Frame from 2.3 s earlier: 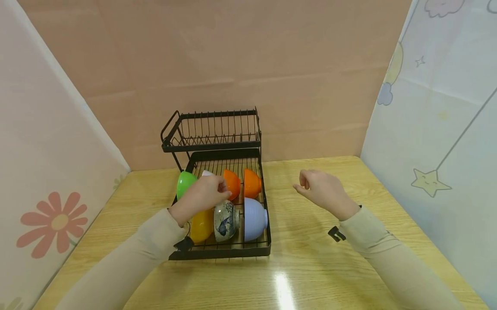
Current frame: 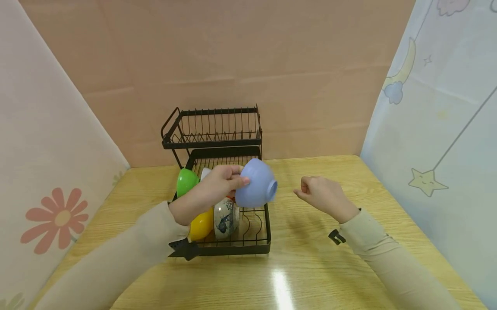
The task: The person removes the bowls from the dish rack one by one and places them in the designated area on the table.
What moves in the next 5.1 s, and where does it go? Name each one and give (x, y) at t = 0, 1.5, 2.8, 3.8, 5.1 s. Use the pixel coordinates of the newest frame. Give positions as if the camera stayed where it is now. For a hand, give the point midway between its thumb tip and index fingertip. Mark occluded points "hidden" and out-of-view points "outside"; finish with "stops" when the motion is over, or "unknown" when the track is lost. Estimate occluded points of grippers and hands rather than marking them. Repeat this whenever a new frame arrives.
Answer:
light blue bowl: (256, 183) (265, 183) (265, 184) (272, 185) (294, 162)
left hand: (255, 179) (261, 207) (261, 207) (227, 188) (217, 194)
right hand: (306, 196) (283, 183) (279, 208) (284, 207) (297, 172)

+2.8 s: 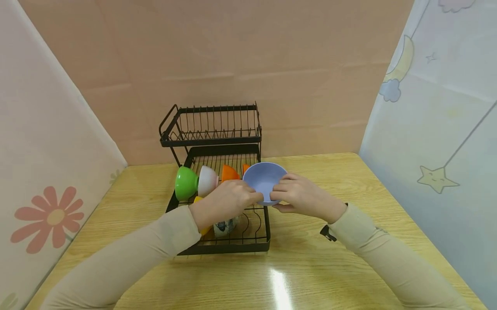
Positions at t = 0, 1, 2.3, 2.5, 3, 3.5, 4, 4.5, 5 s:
light blue bowl: (265, 183) (272, 183) (293, 160) (292, 162) (294, 166) stops
left hand: (261, 205) (226, 187) (216, 192) stops
right hand: (279, 206) (284, 206) (296, 170) (294, 172) (296, 177) (296, 181) (293, 172) (298, 186) (303, 209)

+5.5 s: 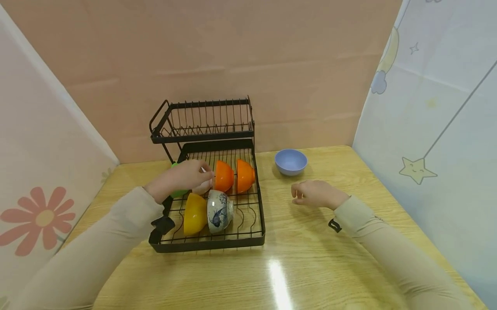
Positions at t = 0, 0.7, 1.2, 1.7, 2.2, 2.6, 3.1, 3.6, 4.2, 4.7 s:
blue-patterned ceramic bowl: (220, 212) (220, 212) (221, 212) (220, 211) (223, 210) (238, 180) (251, 172) (251, 180) stops
left hand: (215, 179) (218, 193) (218, 198) (215, 198) (222, 195) (236, 174) (249, 190) (246, 199) stops
right hand: (299, 203) (298, 202) (298, 202) (298, 203) (298, 203) (297, 203) (298, 205) (298, 205) (295, 203) (284, 176)

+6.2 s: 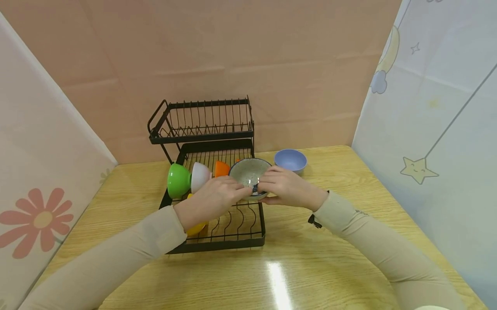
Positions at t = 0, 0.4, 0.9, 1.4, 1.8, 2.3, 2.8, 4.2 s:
blue-patterned ceramic bowl: (252, 178) (253, 178) (257, 179) (260, 177) (260, 178) (260, 178) (268, 173) (287, 159)
left hand: (248, 199) (250, 198) (245, 181) (225, 183) (227, 193) (228, 199) stops
right hand: (263, 200) (264, 201) (267, 201) (270, 201) (271, 200) (271, 200) (278, 193) (293, 168)

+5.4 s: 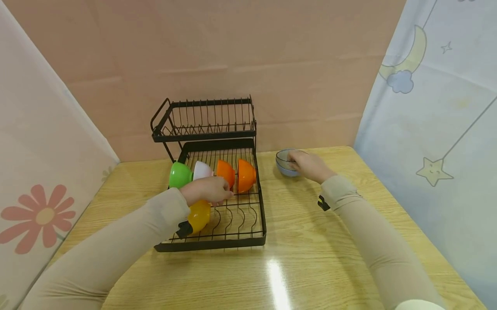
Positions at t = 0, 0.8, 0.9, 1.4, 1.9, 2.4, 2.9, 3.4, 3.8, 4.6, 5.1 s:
yellow bowl: (198, 215) (198, 215) (198, 215) (198, 215) (198, 215) (198, 215) (196, 215) (196, 215) (203, 210) (252, 156) (257, 172)
left hand: (233, 199) (233, 199) (233, 200) (234, 200) (233, 199) (196, 179) (201, 202) (203, 202) (209, 195) (252, 183) (255, 196)
right hand: (293, 166) (292, 168) (291, 166) (283, 183) (281, 198) (283, 198) (281, 196) (282, 194) stops

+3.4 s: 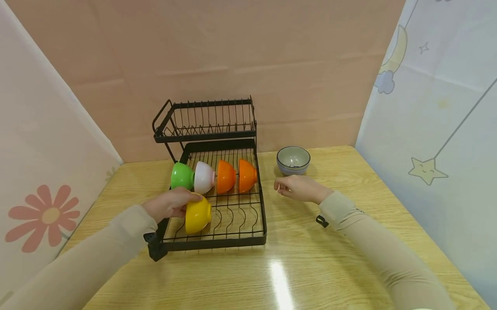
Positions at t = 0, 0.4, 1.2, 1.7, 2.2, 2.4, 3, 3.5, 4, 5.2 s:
yellow bowl: (197, 214) (204, 210) (251, 156) (256, 172) (254, 180) (254, 179) (253, 177) (252, 178) (253, 178) (260, 178)
left hand: (204, 202) (210, 195) (252, 182) (255, 196) (253, 204) (252, 204) (253, 201) (252, 202) (253, 202) (229, 209)
right hand: (282, 193) (282, 193) (283, 192) (285, 192) (285, 193) (282, 186) (266, 186) (266, 196) (268, 196) (274, 195)

